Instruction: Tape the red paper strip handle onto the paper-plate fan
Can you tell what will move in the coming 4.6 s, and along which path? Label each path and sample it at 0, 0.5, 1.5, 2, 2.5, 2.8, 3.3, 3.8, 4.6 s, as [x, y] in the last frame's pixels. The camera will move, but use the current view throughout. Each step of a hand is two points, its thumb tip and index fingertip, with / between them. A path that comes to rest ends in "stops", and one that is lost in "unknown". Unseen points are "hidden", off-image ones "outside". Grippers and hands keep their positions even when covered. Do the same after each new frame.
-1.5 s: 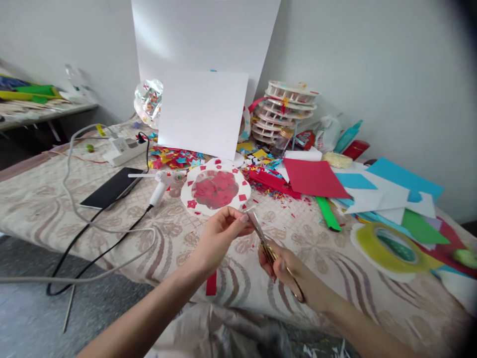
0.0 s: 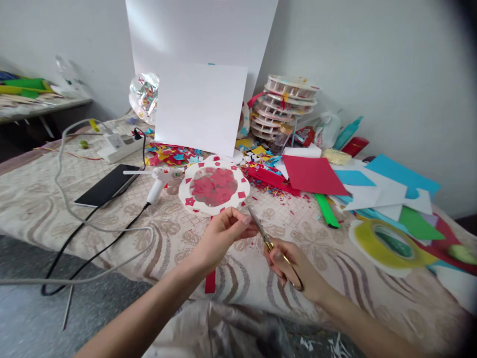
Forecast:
gold-handled scissors: [268, 244] [266, 242] [266, 243] [278, 226] [291, 213] [291, 215] [285, 221] stops
piece of clear tape: [247, 211] [246, 213] [243, 217] [242, 219] [235, 219] [236, 222] [255, 230] [239, 227] [238, 239]
left hand: [254, 218]/[246, 225] [251, 216]/[244, 224] [248, 220]/[240, 227] [242, 218]/[232, 225] [235, 222]/[229, 224] [234, 224]/[230, 226] [236, 231]/[238, 233] [227, 231]/[233, 232] [230, 236]/[235, 239]
right hand: [270, 249]/[272, 264] [257, 249]/[269, 261] [269, 244]/[275, 265] [269, 231]/[282, 239] [296, 221]/[301, 221] [297, 223]/[300, 224] [275, 232]/[270, 229] [253, 230]/[244, 227] [252, 238]/[242, 239]

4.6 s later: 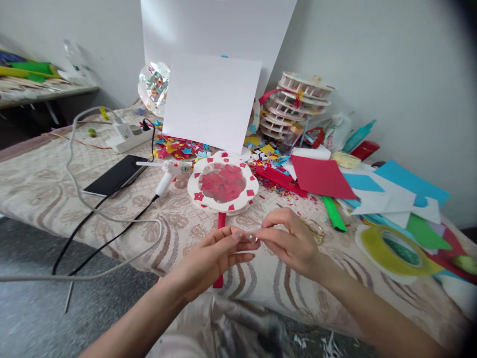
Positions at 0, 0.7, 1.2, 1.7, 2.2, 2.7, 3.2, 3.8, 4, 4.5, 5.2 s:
paper-plate fan with red strip handle: [223, 183] [223, 183] [222, 181] [223, 183] [226, 184] [228, 186] stops
piece of clear tape: [252, 237] [249, 206] [255, 206] [262, 207] [243, 216] [240, 215] [240, 217] hidden hidden hidden hidden
left hand: [244, 234]/[248, 236] [201, 217]/[201, 210] [208, 214]/[209, 212] [222, 207]/[223, 203] [225, 211]/[226, 207] [228, 213]/[228, 209] [230, 216]/[230, 211] [230, 214]/[230, 212] [231, 214]/[230, 212] [230, 214]/[230, 213] [230, 213]/[227, 211]
right hand: [266, 237]/[256, 237] [251, 216]/[253, 215] [256, 203]/[258, 201] [269, 210]/[266, 210] [253, 222]/[247, 223] [249, 219]/[246, 222] [246, 221]/[244, 222] [245, 223]/[242, 222] stops

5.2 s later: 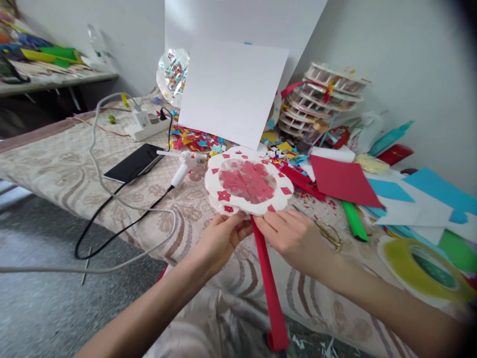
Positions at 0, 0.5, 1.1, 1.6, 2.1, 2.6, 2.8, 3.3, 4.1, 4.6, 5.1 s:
paper-plate fan with red strip handle: [248, 182] [246, 182] [241, 180] [243, 180] [244, 181] [243, 182] [244, 181] [242, 181] [242, 182] [238, 185] [237, 187]
left hand: [249, 211]/[245, 208] [244, 214]/[246, 207] [240, 212]/[240, 206] [241, 214]/[241, 207] [241, 212]/[244, 206] [243, 213]/[244, 209] [241, 210]/[242, 204] [242, 212]/[242, 207] [239, 212]/[239, 207] [236, 218]/[235, 212] [227, 231]/[222, 237]
right hand: [264, 225]/[257, 221] [264, 227]/[252, 212] [268, 230]/[257, 213] [262, 227]/[250, 212] [260, 226]/[250, 209] [258, 229]/[245, 213] [264, 230]/[254, 209] [258, 227]/[248, 212] [261, 237]/[247, 218] [327, 236]/[324, 228] [334, 237]/[326, 226]

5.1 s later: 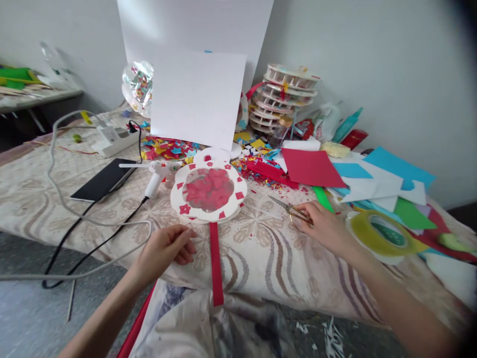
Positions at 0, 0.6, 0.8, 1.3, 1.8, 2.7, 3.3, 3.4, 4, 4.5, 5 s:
gold-handled scissors: [291, 210] [285, 229] [284, 230] [281, 239] [295, 211] [303, 215] stops
piece of clear tape: hidden [264, 216] [266, 217] [257, 208] [248, 208] [261, 220] [246, 221] [245, 222] [246, 220] [244, 223] [243, 219]
left hand: [201, 232]/[198, 239] [260, 214]/[255, 210] [259, 215]/[256, 219] [249, 200]/[245, 205] [237, 207]/[234, 213] [237, 222]/[241, 219] [222, 218]/[237, 216] [218, 216]/[238, 216] [209, 215]/[236, 219] [217, 230]/[231, 230] [209, 221]/[239, 220]
right hand: [305, 220]/[297, 212] [307, 236]/[293, 229] [307, 238]/[294, 230] [291, 254]/[291, 238] [298, 217]/[302, 214] [285, 221]/[278, 221] [257, 224]/[248, 223] [254, 225]/[246, 222] [258, 223]/[249, 220] [258, 226]/[252, 224] [251, 230]/[248, 224]

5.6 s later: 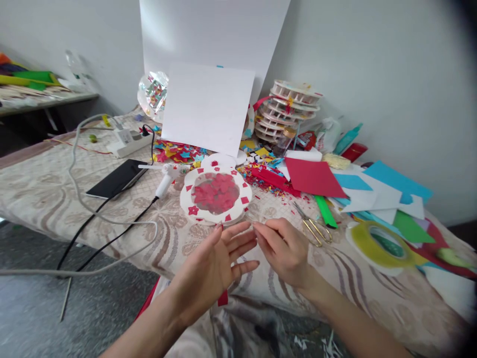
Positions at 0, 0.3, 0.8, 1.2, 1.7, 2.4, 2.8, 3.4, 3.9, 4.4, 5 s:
paper-plate fan with red strip handle: [215, 193] [215, 193] [215, 193] [215, 193] [213, 189] [221, 186] [224, 189] [223, 191] [224, 193] stops
piece of clear tape: [250, 224] [253, 228] [261, 212] hidden hidden [255, 211] [241, 223] [233, 224] [233, 226] hidden hidden
left hand: [223, 221]/[251, 225] [225, 223]/[251, 229] [206, 235]/[217, 230] [194, 232]/[198, 225] [197, 231]/[199, 223] [212, 215]/[215, 216] [215, 219]/[219, 220] [216, 220]/[221, 220] [217, 223]/[220, 223] stops
right hand: [261, 231]/[254, 226] [263, 232]/[255, 229] [269, 213]/[269, 214] [251, 217]/[253, 215] [245, 213]/[248, 210] [264, 215]/[265, 215] [253, 230]/[244, 227] [245, 230]/[238, 229] [245, 229]/[236, 227] stops

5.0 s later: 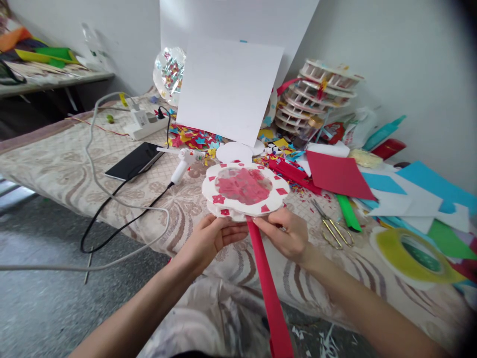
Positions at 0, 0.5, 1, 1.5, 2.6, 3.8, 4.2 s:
paper-plate fan with red strip handle: [244, 186] [241, 182] [239, 182] [236, 179] [231, 179] [236, 185] [239, 177]
left hand: [235, 217]/[237, 216] [235, 219]/[239, 218] [233, 218]/[241, 218] [229, 216]/[236, 216] [228, 213]/[237, 212] [230, 221]/[240, 217] [229, 209]/[244, 211]
right hand: [263, 223]/[253, 223] [262, 224]/[252, 223] [259, 223]/[253, 220] [260, 224]/[248, 213] [254, 225]/[244, 208] [258, 230]/[248, 216] [265, 224]/[259, 208]

